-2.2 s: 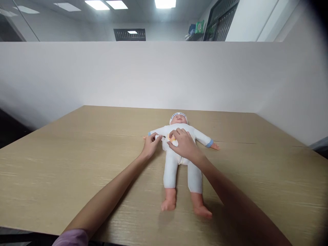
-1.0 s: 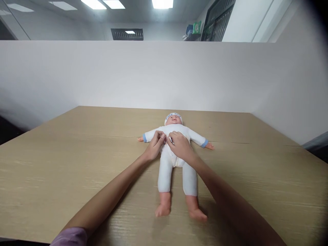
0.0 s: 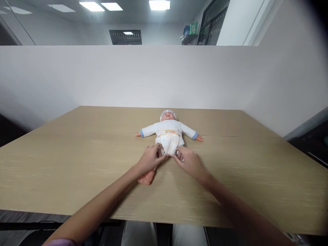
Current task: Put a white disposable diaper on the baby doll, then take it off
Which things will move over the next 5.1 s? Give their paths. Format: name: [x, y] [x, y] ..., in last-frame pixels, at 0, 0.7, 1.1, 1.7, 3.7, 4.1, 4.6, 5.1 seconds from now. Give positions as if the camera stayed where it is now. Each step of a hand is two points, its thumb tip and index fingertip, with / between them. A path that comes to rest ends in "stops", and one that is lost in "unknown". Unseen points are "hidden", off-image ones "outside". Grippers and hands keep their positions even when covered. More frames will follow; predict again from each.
baby doll in white outfit: [169, 135] [169, 135] [169, 135] [169, 135] outside outside outside outside
white disposable diaper: [170, 142] [170, 141] [170, 142] [170, 143] outside outside outside outside
left hand: [169, 156]/[164, 155] [167, 152]/[164, 155] [167, 150]/[161, 146] [164, 146]/[165, 146] unknown
right hand: [175, 156]/[178, 158] [172, 160]/[173, 154] [175, 151]/[180, 148] [177, 149]/[177, 152] outside outside outside outside

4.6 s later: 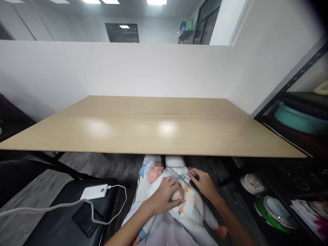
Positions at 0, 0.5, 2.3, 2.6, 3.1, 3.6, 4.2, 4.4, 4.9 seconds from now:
baby doll in white outfit: [177, 194] [175, 198] [169, 199] [168, 199] [165, 197] [167, 198] [164, 201] [162, 201] [177, 198]
white disposable diaper: [190, 204] [187, 212] [182, 176] [182, 177] [179, 178] [185, 181] [184, 173] [184, 173] hidden
left hand: [186, 204]/[184, 198] [177, 211]/[175, 212] [190, 214]/[191, 203] [190, 219]/[190, 205] [191, 222]/[189, 206] [190, 221]/[189, 206] [191, 223]/[192, 204] [187, 228]/[191, 205] [144, 190]/[139, 172]
right hand: [190, 174]/[189, 176] [184, 197]/[183, 199] [185, 171]/[186, 171] [183, 173]/[192, 165] [180, 168]/[179, 159] [189, 161]/[188, 160] [167, 175]/[163, 169] [162, 177]/[160, 172] [193, 170]/[188, 155]

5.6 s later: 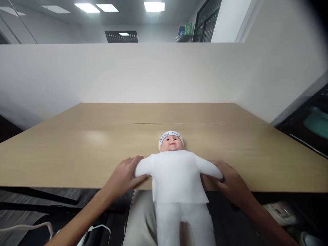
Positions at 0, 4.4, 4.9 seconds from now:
baby doll in white outfit: [178, 191] [168, 119] [168, 119]
left hand: [148, 174]/[145, 161] [150, 216]/[155, 210] [192, 218]/[185, 217]

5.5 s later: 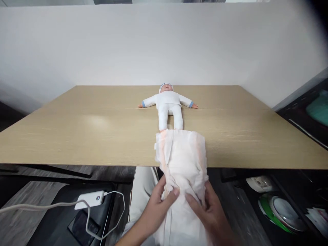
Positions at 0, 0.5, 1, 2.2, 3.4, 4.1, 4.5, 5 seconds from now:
baby doll in white outfit: [169, 105] [169, 105] [169, 105] [166, 101] [165, 97] [166, 105] [166, 105] [167, 111]
white disposable diaper: [182, 181] [176, 174] [171, 162] [173, 157] [169, 121] stops
left hand: [179, 189]/[178, 174] [173, 181]/[174, 174] [161, 171]/[164, 167] [178, 116]/[185, 111] [176, 104]/[176, 96] [153, 132]/[160, 122] [152, 129]/[161, 123] [159, 130]/[162, 121]
right hand: [188, 195]/[190, 177] [187, 174]/[195, 166] [172, 160]/[165, 145] [170, 149]/[164, 138] [175, 110]/[176, 100] [186, 124]/[179, 123] [186, 124]/[179, 124] [184, 122]/[177, 119]

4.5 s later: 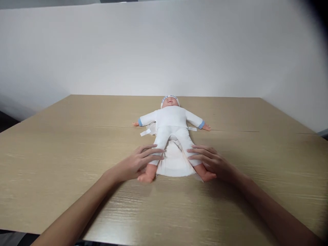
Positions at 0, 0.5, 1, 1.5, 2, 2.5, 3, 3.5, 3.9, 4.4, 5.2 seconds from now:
baby doll in white outfit: [172, 127] [173, 136] stops
white disposable diaper: [174, 157] [174, 157] [174, 153] [170, 127] [172, 144] [173, 148] [173, 148] [173, 150] [175, 149] [172, 148] [171, 152]
left hand: [150, 168]/[164, 160] [160, 175]/[165, 157] [161, 158]/[162, 156] [164, 112]/[162, 116] [161, 128]/[161, 134] [190, 136]/[187, 132] [192, 143]/[187, 132] [189, 144]/[187, 134] [181, 135]/[180, 125] [149, 147]/[143, 146] [163, 129]/[160, 139]
right hand: [200, 161]/[190, 160] [199, 162]/[188, 153] [191, 159]/[184, 157] [180, 115]/[176, 117] [187, 132]/[185, 131] [199, 144]/[202, 145] [202, 143]/[205, 148] [183, 135]/[186, 138] [189, 153]/[185, 136] [180, 141]/[175, 133] [158, 139]/[166, 139]

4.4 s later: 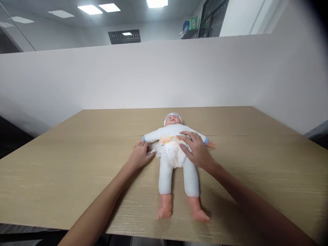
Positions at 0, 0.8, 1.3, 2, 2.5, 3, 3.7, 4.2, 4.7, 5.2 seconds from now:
left hand: [155, 151]/[150, 151] [167, 134]/[165, 143] [165, 141]/[161, 141] [175, 167]/[166, 166] [171, 161]/[169, 164] [171, 161]/[169, 164] [171, 158]/[165, 156] [171, 159]/[165, 155] [171, 159]/[169, 159] [170, 158]/[170, 156]
right hand: [181, 144]/[177, 137] [163, 143]/[170, 143] [174, 138]/[175, 136] [181, 164]/[182, 164] [181, 165]/[180, 162] [181, 166]/[178, 161] [180, 168]/[178, 163] [183, 165]/[182, 160] [179, 170]/[179, 162] [183, 160]/[189, 156]

